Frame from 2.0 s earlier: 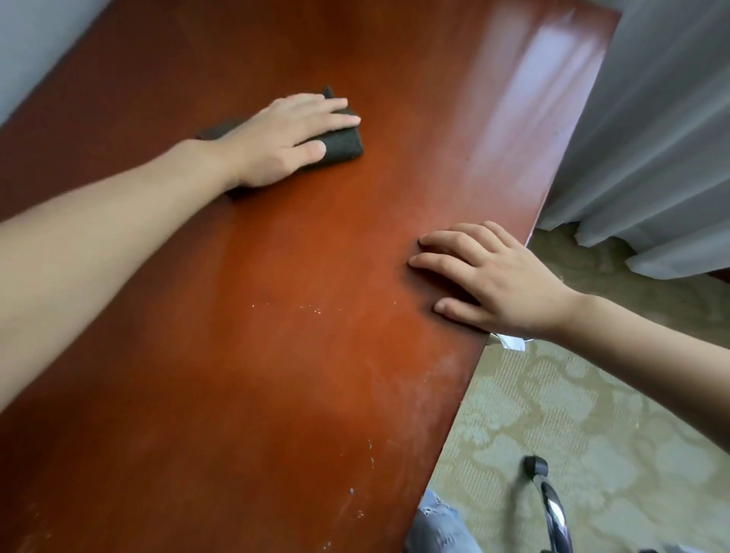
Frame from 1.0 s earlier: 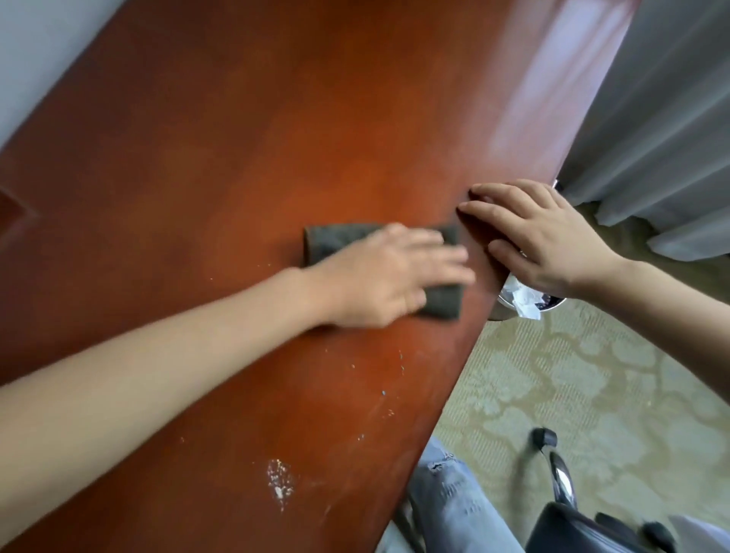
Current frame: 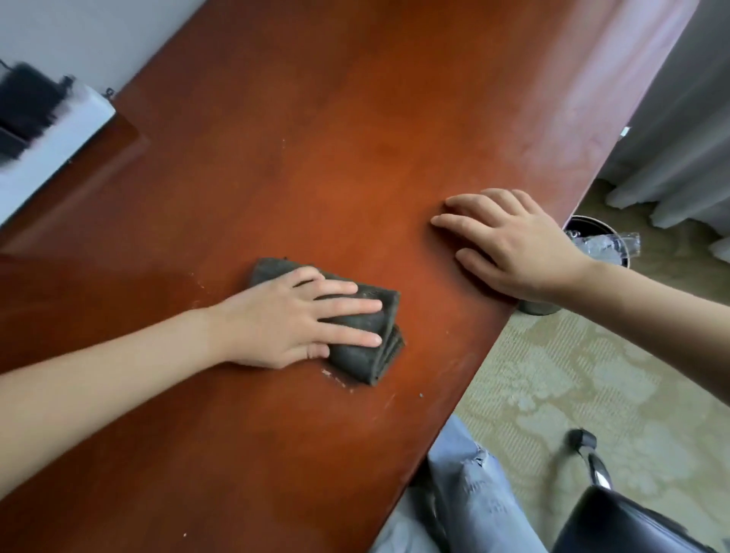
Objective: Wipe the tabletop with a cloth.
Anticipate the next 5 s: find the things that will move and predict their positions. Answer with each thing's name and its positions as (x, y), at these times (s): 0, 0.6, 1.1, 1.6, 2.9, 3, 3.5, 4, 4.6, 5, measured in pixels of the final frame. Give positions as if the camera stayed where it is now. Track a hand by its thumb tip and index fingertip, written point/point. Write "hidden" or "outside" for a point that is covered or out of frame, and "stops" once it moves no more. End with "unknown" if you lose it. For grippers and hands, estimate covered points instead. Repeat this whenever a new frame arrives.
dark green cloth: (336, 316) (338, 211) (298, 354) (321, 502) (143, 199) (140, 228) (48, 285) outside outside outside
left hand: (327, 346)/(378, 331) (356, 230)/(382, 195) (300, 378)/(344, 338) (319, 542)/(373, 511) (149, 209)/(167, 174) (148, 241)/(172, 207) (55, 306)/(83, 272) outside/(10, 317) outside/(38, 450) outside
right hand: (455, 247)/(439, 216) (462, 242)/(441, 215) (442, 307)/(426, 270) (416, 352)/(401, 306) (267, 331)/(260, 294) (253, 340)/(248, 307) (179, 354)/(172, 324) (126, 359)/(119, 331) (110, 365)/(110, 331) (109, 364)/(109, 331)

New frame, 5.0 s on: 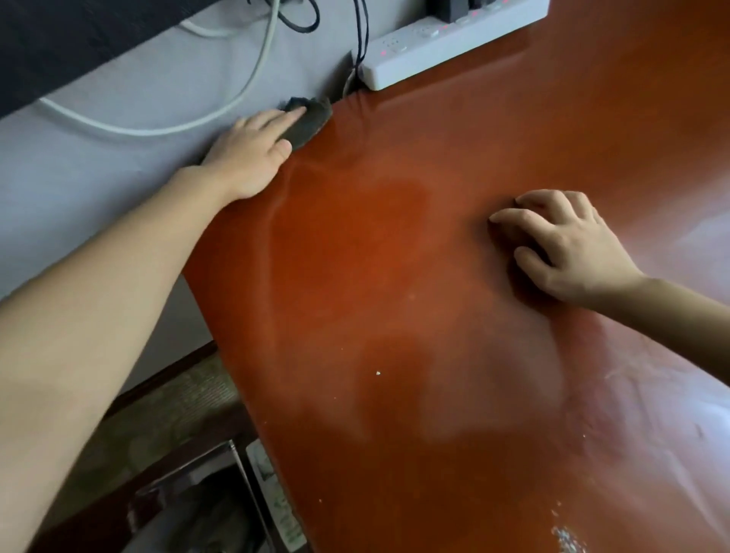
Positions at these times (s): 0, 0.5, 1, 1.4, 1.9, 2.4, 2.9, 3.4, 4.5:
dark green cloth: (283, 130) (276, 379) (212, 173) (298, 316) (322, 299) (313, 354) (242, 264) outside outside
left hand: (282, 139)/(296, 106) (265, 416)/(315, 389) (202, 191)/(225, 153) (284, 354)/(337, 337) (310, 324)/(355, 295) (296, 381)/(348, 362) (226, 306)/(262, 261) outside outside
right hand: (519, 245)/(496, 215) (452, 313)/(421, 282) (448, 309)/(416, 280) (455, 317)/(423, 285) (503, 337)/(473, 299) (520, 373)/(491, 333) (522, 372)/(494, 335) (672, 512)/(638, 439) (724, 525)/(704, 457)

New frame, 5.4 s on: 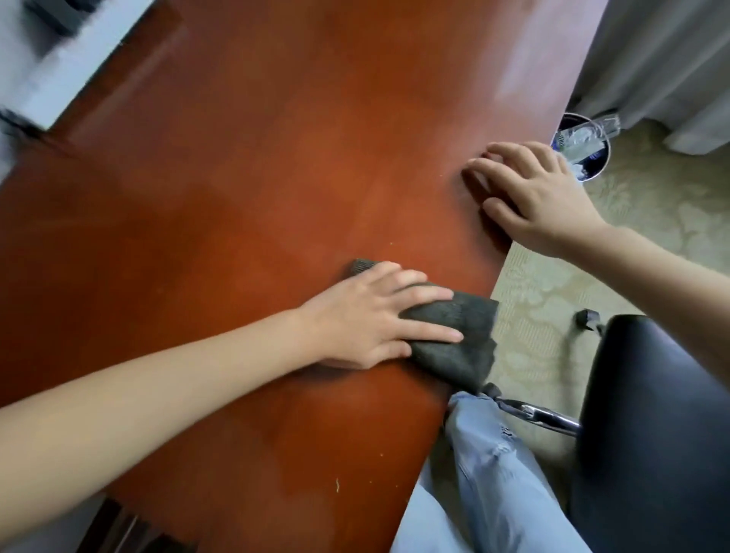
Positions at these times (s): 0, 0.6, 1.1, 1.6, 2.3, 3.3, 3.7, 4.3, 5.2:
dark green cloth: (428, 323) (506, 235) (450, 387) outside (457, 414) (437, 136) (541, 127) (526, 41) outside
left hand: (407, 338)/(448, 317) (490, 247)/(525, 227) (429, 408)/(471, 392) outside (448, 452)/(436, 370) (385, 134)/(376, 96) (397, 132)/(377, 97) (446, 91)/(441, 66) outside
right hand: (488, 197)/(473, 159) (531, 135)/(514, 114) (504, 203)/(492, 169) (492, 270)/(487, 231) (459, 409)/(459, 376) (434, 120)/(411, 113) (533, 111)/(523, 105) (520, 50)/(508, 42) outside

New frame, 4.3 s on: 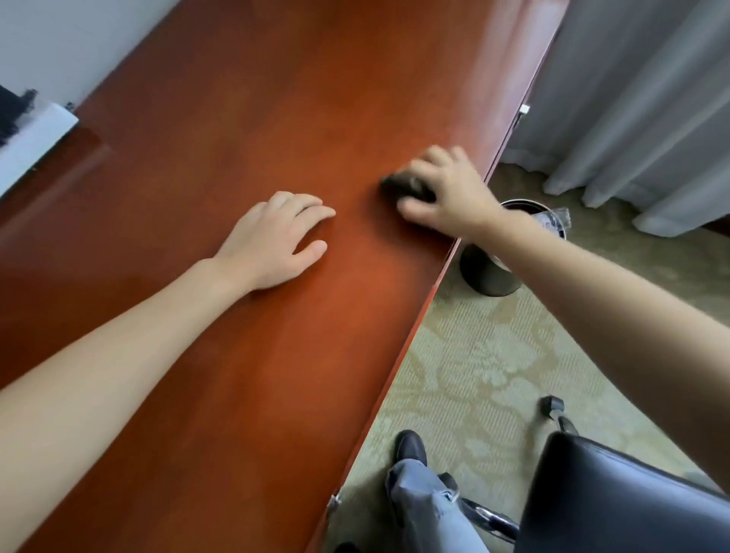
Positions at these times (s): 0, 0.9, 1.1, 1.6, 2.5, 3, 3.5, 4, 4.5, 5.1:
dark green cloth: (411, 192) (485, 21) outside outside outside outside outside outside outside outside
left hand: (325, 240)/(329, 209) outside/(460, 12) outside outside outside outside outside outside outside outside
right hand: (399, 205)/(400, 186) outside outside outside outside outside outside outside outside/(539, 7) outside

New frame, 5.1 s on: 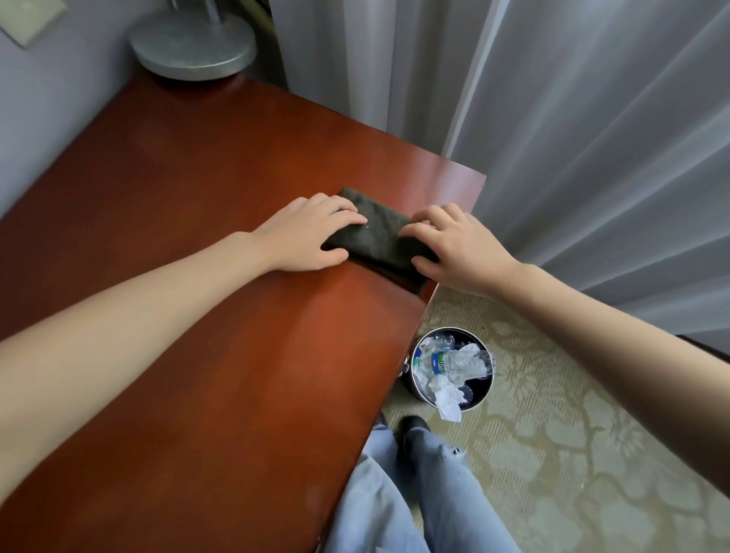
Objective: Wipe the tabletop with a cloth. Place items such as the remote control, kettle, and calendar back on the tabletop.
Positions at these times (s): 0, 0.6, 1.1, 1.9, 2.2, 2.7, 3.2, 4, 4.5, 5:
left hand: (347, 251)/(366, 214) (205, 471)/(198, 406) outside outside outside outside outside outside unknown
right hand: (416, 258)/(406, 239) (303, 443)/(279, 402) outside outside outside outside outside outside unknown

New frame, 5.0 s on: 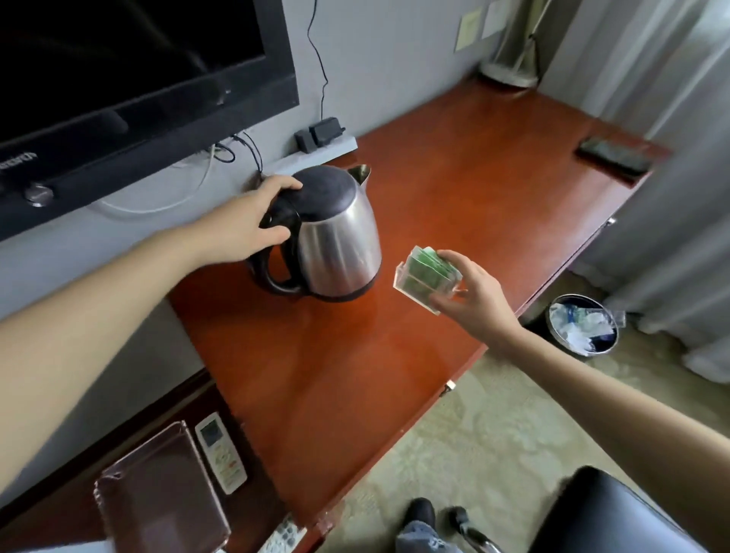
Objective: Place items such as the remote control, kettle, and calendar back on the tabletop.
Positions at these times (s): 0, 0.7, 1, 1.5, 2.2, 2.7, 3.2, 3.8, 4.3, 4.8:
steel electric kettle: (331, 234) (352, 166) (353, 157) (349, 160) (353, 165) (353, 165) hidden hidden hidden hidden
clear holder with green tea bags: (427, 278) (432, 163) (411, 147) (399, 154) (402, 155) (402, 155) hidden hidden hidden hidden
grey-white TV remote: (284, 536) (284, 536) (284, 536) (284, 536) (284, 536) (284, 536) (284, 536) (284, 536) (284, 536) outside
left hand: (288, 233)/(300, 186) (334, 146)/(339, 117) (338, 132)/(345, 104) (337, 136)/(344, 104) (343, 171)/(342, 165) (313, 301)/(318, 270) (267, 476)/(285, 437) outside outside outside
right hand: (428, 298)/(436, 255) (432, 166)/(441, 141) (409, 151)/(422, 130) (403, 163)/(407, 138) (406, 175)/(394, 175) (372, 299)/(362, 286) (336, 473)/(324, 452) outside outside/(258, 539) outside

